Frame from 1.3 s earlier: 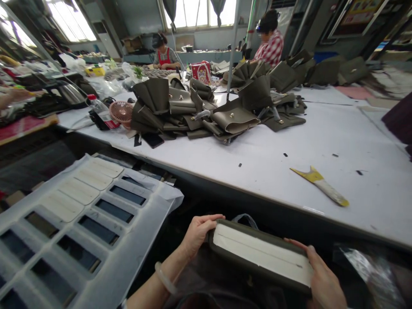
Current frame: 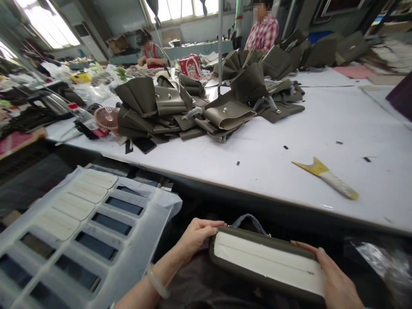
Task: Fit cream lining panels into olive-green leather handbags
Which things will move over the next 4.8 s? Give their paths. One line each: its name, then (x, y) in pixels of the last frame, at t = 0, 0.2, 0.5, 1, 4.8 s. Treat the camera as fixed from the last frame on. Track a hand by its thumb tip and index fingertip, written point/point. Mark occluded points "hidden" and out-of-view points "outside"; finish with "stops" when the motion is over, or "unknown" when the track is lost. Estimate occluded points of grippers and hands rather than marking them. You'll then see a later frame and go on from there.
olive-green handbag with cream lining: (267, 265) (269, 266) (260, 262) (257, 262) hidden
right hand: (317, 249)/(299, 245) (316, 248)/(299, 244) (334, 251)/(305, 244) (330, 258)/(307, 245) unknown

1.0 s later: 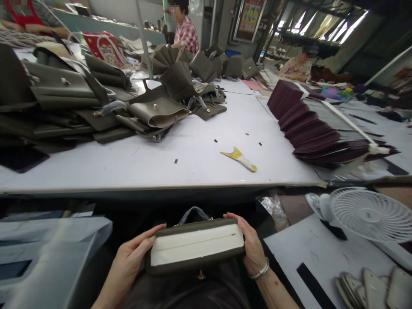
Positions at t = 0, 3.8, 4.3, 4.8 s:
olive-green handbag with cream lining: (196, 248) hidden hidden (205, 225)
olive-green oblong panel with four studs: hidden outside (235, 240) (203, 252)
right hand: (240, 217)/(229, 215) outside (304, 254)/(291, 245) (245, 240)/(242, 243)

